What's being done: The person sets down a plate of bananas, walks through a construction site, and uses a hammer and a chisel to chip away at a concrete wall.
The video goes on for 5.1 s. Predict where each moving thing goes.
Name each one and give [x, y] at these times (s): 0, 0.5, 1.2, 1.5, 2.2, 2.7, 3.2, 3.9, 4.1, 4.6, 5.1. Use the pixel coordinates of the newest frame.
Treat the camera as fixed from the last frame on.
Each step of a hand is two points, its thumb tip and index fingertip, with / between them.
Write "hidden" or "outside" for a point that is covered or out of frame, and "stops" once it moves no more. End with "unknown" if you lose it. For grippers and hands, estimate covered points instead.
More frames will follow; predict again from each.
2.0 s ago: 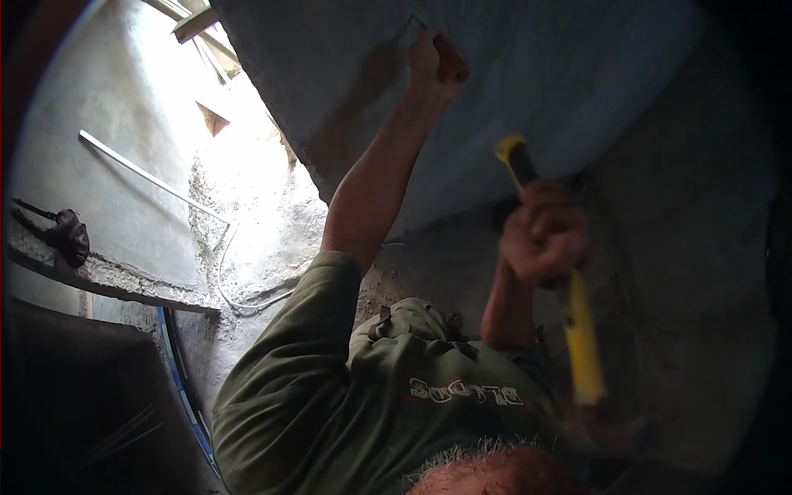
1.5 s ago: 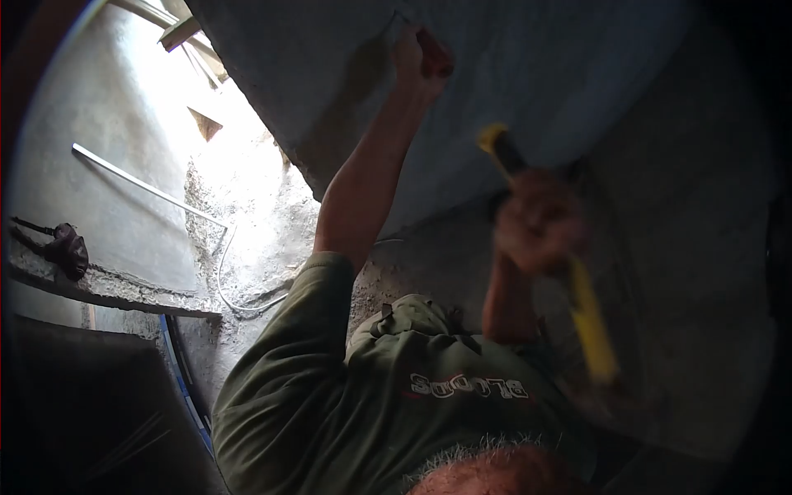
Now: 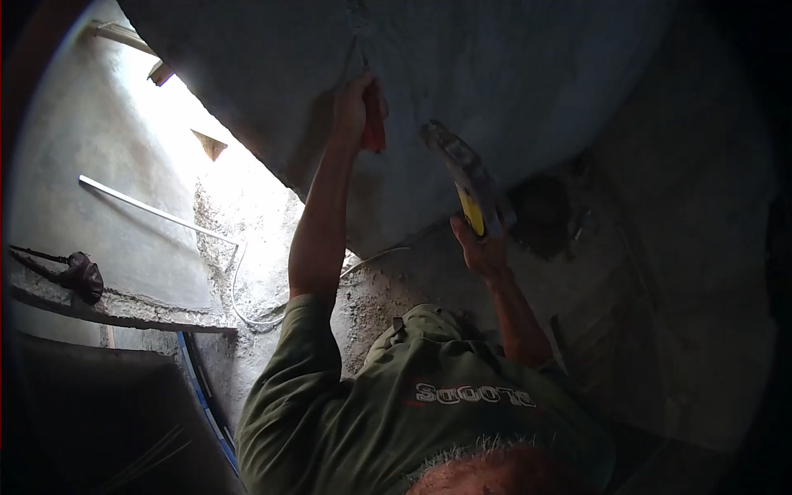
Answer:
claw hammer with yellow and black handle: [470, 207] [549, 227] [471, 147] [493, 174] [512, 201] [623, 214] [521, 197] [514, 236] [457, 186] [490, 229] [478, 224]
chisel with red handle: [371, 99] [386, 56] [400, 50] [404, 95] [385, 79] [406, 49] [395, 57] [384, 63] [375, 76] [384, 75] [395, 56]
left hand: [370, 72]/[380, 84] [382, 32]/[389, 38] [387, 27]/[397, 33] [395, 68]/[399, 78] [379, 48]/[388, 61] [390, 28]/[397, 39] [380, 35]/[391, 45] [375, 38]/[382, 45] [372, 48]/[379, 61] [386, 46]/[392, 59] [389, 30]/[395, 38]
right hand: [458, 214]/[463, 212] [506, 199]/[508, 212] [455, 150]/[458, 166] [472, 181]/[482, 200] [483, 195]/[491, 204] [555, 167]/[537, 179] [476, 169]/[476, 172] [452, 177]/[462, 177] [446, 184]/[452, 187] [463, 217]/[466, 218] [463, 192]/[464, 205]

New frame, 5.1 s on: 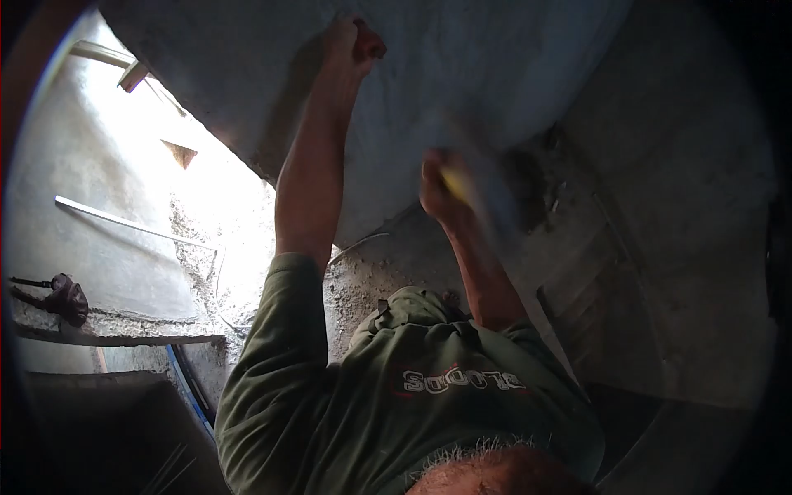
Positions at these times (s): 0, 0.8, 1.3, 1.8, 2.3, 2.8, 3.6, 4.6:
claw hammer with yellow and black handle: [458, 186] [500, 188] [444, 136] [442, 116] [488, 144] [471, 145] [571, 223] [495, 199]
chisel with red handle: [363, 36] [380, 32] [369, 33] [365, 32] [371, 32] [382, 73] [361, 47] [366, 43]
left hand: [356, 12]/[362, 19] [368, 13]/[376, 17] [362, 11]/[366, 18] [361, 10]/[366, 21] [362, 9]/[368, 16] [371, 44]/[372, 58] [348, 25]/[359, 32] [347, 23]/[359, 32]
right hand: [440, 154]/[442, 169] [449, 137]/[449, 148] [439, 136]/[441, 139] [431, 135]/[439, 148] [450, 129]/[450, 133] [451, 152]/[458, 160] [510, 139]/[497, 156] [439, 152]/[441, 150]

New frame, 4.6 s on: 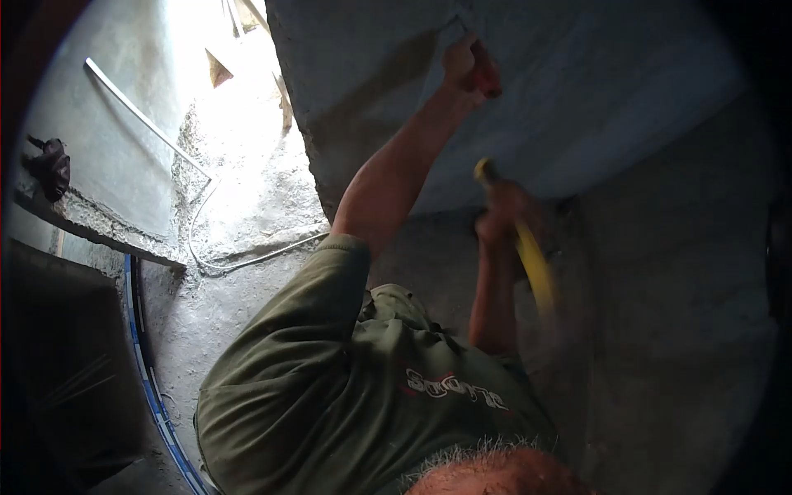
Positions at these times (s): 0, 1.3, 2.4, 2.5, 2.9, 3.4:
claw hammer with yellow and black handle: [531, 255] [491, 219] [490, 226] [498, 250] [478, 255] [470, 163]
chisel with red handle: [479, 58] [468, 110] [449, 71] [446, 70] [446, 66] [442, 59]
left hand: [472, 31]/[479, 46] [478, 82]/[475, 94] [460, 39]/[460, 52] [457, 38]/[459, 51] [457, 36]/[456, 49] [454, 31]/[452, 43]
right hand: [502, 193]/[501, 190] [484, 207]/[480, 201] [489, 196]/[495, 203] [488, 200]/[493, 207] [477, 196]/[484, 203] [478, 182]/[488, 177]

